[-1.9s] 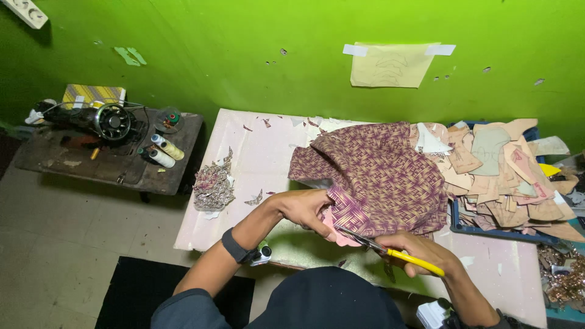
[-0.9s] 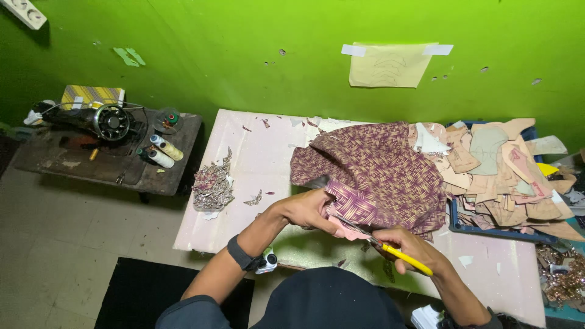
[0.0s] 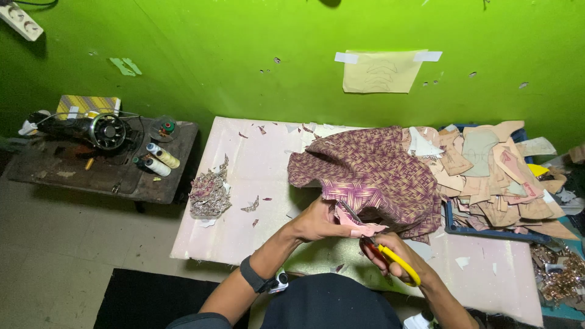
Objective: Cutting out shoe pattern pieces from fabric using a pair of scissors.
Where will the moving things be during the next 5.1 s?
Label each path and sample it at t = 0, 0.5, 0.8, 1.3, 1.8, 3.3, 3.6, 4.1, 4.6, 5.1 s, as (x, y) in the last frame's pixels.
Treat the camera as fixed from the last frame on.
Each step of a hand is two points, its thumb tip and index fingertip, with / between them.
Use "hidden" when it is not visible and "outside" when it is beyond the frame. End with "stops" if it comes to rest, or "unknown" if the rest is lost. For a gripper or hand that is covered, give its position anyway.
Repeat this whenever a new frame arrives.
scissors with red and yellow handles: (371, 240) (372, 244) (374, 244) (366, 243) (376, 209) outside outside outside outside outside
pink shoe pattern template: (355, 226) (359, 229) (360, 233) (344, 247) (320, 221) (543, 192) (546, 192) (560, 181) (553, 176) (553, 185)
small purple fabric cutout: hidden hidden hidden hidden (309, 210) (536, 186) (536, 186) (554, 176) (555, 170) (545, 167)
left hand: (355, 234)/(363, 203) (361, 236)/(366, 203) (359, 241)/(365, 212) (338, 258)/(349, 239) (319, 227)/(318, 205) (546, 193)/(532, 181) (548, 194)/(532, 178) (569, 185)/(554, 167) (559, 176)/(544, 161) (557, 192)/(548, 179)
right hand: (394, 265)/(377, 260) (395, 265)/(379, 263) (386, 262)/(370, 255) (386, 268)/(374, 259) (381, 228)/(377, 233) (554, 190)/(575, 181) (560, 189)/(579, 179) (568, 178)/outside (570, 172)/outside (551, 173)/(566, 161)

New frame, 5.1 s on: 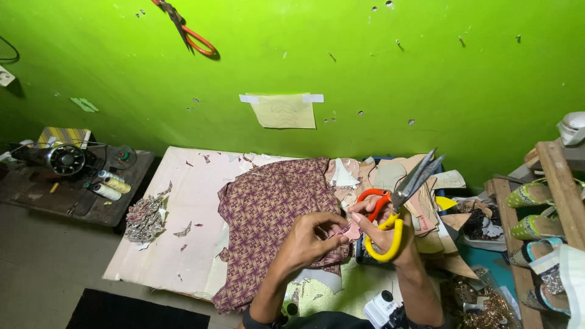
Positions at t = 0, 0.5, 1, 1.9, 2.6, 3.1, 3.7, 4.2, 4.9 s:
scissors with red and yellow handles: (397, 200) (391, 203) (393, 204) (367, 226) (350, 244) stops
pink shoe pattern template: (351, 231) (345, 222) (346, 219) (308, 196) (310, 199) (314, 204) stops
small purple fabric cutout: (343, 214) (338, 210) (334, 207) (301, 191) (304, 194) (307, 197) stops
left hand: (344, 239)/(344, 226) (340, 221)/(339, 214) (343, 225)/(339, 218) (315, 204)/(309, 194) (316, 208)/(308, 199) (320, 212)/(315, 202) stops
right hand: (359, 219)/(371, 208) (358, 222)/(367, 218) (356, 221)/(368, 216) (363, 239)/(361, 234) (346, 264)/(347, 249) (350, 264)/(352, 256) (350, 265)/(351, 257) (358, 264)/(354, 262) (352, 265)/(355, 261)

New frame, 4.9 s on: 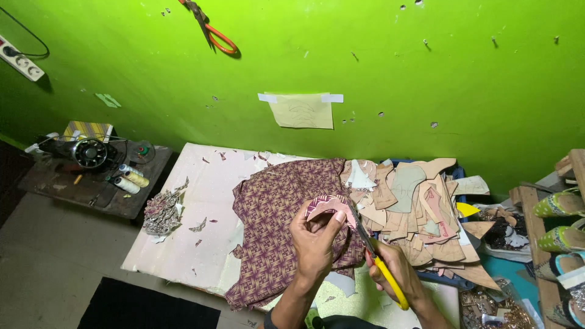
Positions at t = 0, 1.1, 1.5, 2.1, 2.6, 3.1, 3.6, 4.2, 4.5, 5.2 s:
scissors with red and yellow handles: (369, 249) (385, 235) (393, 235) (384, 236) (373, 251) (371, 250) (372, 250) (376, 248) (376, 248) (399, 228)
pink shoe pattern template: (334, 206) (343, 209) (357, 224) (343, 208) (344, 210) (345, 212) (346, 212) (355, 216) (357, 216) (357, 221)
small purple fabric cutout: (327, 199) (335, 201) (350, 214) (334, 200) (335, 201) (335, 204) (336, 204) (345, 207) stops
left hand: (341, 214)/(336, 204) (349, 220)/(345, 207) (358, 235)/(357, 223) (342, 215)/(340, 208) (345, 217)/(341, 207) (346, 219)/(345, 212) (347, 220)/(345, 211) (356, 222)/(355, 215) (358, 220)/(355, 212) (355, 229)/(355, 219)
right hand: (371, 268)/(372, 264) (381, 259)/(376, 253) (368, 240)/(379, 234) (372, 249)/(380, 243) (371, 268)/(371, 263) (374, 270)/(369, 266) (375, 268)/(371, 268) (377, 266)/(370, 262) (376, 266)/(370, 261) (376, 244)/(379, 241)

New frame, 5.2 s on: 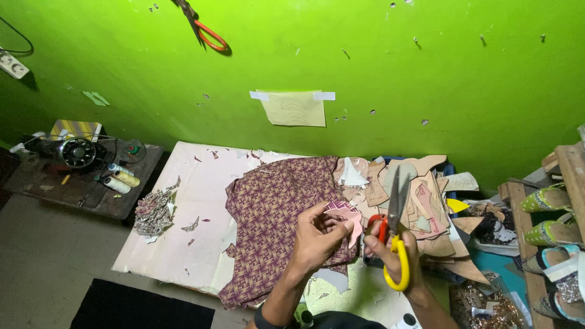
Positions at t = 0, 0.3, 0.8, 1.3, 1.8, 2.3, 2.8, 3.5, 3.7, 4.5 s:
scissors with red and yellow handles: (392, 224) (405, 219) (388, 232) (365, 248) stops
pink shoe pattern template: (350, 218) (355, 226) (347, 220) (342, 217) (343, 217) (343, 217) (340, 217) (340, 225) (339, 225) (349, 231)
small purple fabric cutout: (340, 207) (349, 215) (341, 208) (336, 202) (336, 203) (336, 203) (332, 201) (336, 208) (336, 208) (344, 213)
left hand: (348, 225)/(348, 216) (354, 234)/(351, 229) (344, 220)/(341, 217) (339, 216)/(338, 213) (341, 218)/(339, 214) (341, 218)/(339, 212) (338, 215)/(337, 215) (337, 224)/(332, 214) (336, 224)/(332, 213) (348, 227)/(345, 220)
right hand: (369, 240)/(372, 237) (371, 234)/(379, 224) (364, 241)/(372, 236) (366, 265)/(362, 265) (369, 265)/(361, 265) (368, 264)/(362, 264) (372, 269)/(369, 271) (365, 276)/(374, 266) (367, 274)/(379, 268) (371, 273)/(367, 260)

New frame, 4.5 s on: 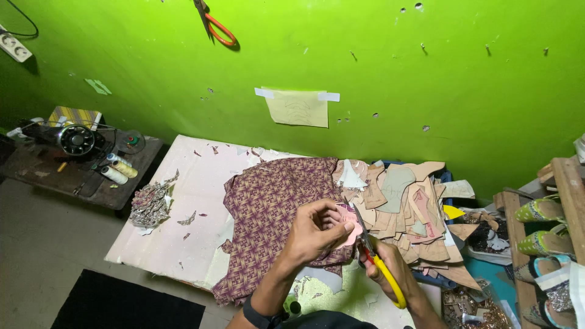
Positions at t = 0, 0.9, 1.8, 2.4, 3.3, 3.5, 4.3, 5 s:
scissors with red and yellow handles: (368, 247) (388, 238) (365, 254) (366, 256) (365, 252) (365, 252) (372, 240) (345, 288)
pink shoe pattern template: (351, 228) (354, 236) (344, 230) (344, 239) (350, 240) (349, 239) (340, 229) (307, 254)
small purple fabric cutout: (346, 211) (354, 226) (342, 215) hidden hidden hidden hidden hidden
left hand: (351, 225)/(348, 218) (351, 239)/(349, 231) (339, 222)/(341, 219) (341, 229)/(340, 225) (349, 232)/(348, 225) (348, 231)/(346, 225) (337, 220)/(335, 216) (305, 249)/(302, 245)
right hand: (371, 271)/(366, 259) (359, 239)/(370, 236) (365, 267)/(365, 266) (363, 268)/(367, 267) (367, 268)/(365, 265) (366, 269)/(366, 268) (361, 252)/(369, 251) (359, 304)/(357, 283)

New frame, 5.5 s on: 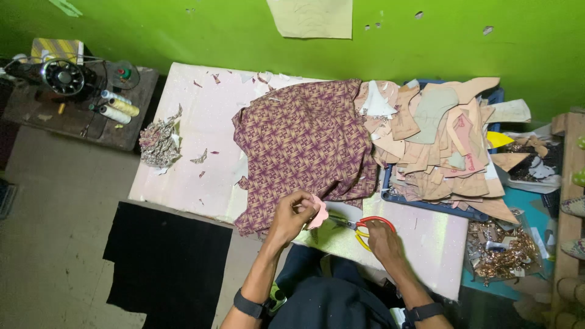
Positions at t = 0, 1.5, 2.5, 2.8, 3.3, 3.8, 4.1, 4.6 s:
pink shoe pattern template: (319, 214) (166, 317) (120, 193) (112, 174) (122, 166) (137, 162) (124, 155) (106, 155)
small purple fabric cutout: hidden (165, 306) (130, 197) (122, 177) (132, 166) (141, 159) (136, 155) hidden
left hand: (315, 207)/(315, 204) (152, 320)/(154, 318) (117, 192)/(118, 190) (103, 178)/(106, 172) (121, 165)/(122, 167) (139, 163)/(137, 164) (125, 153)/(126, 154) (97, 155)/(103, 156)
right hand: (373, 231)/(365, 222) (173, 309)/(174, 301) (120, 187)/(124, 186) (118, 166)/(121, 165) (127, 157)/(131, 159) (128, 154)/(134, 157) (132, 153)/(139, 147) (112, 149)/(115, 149)

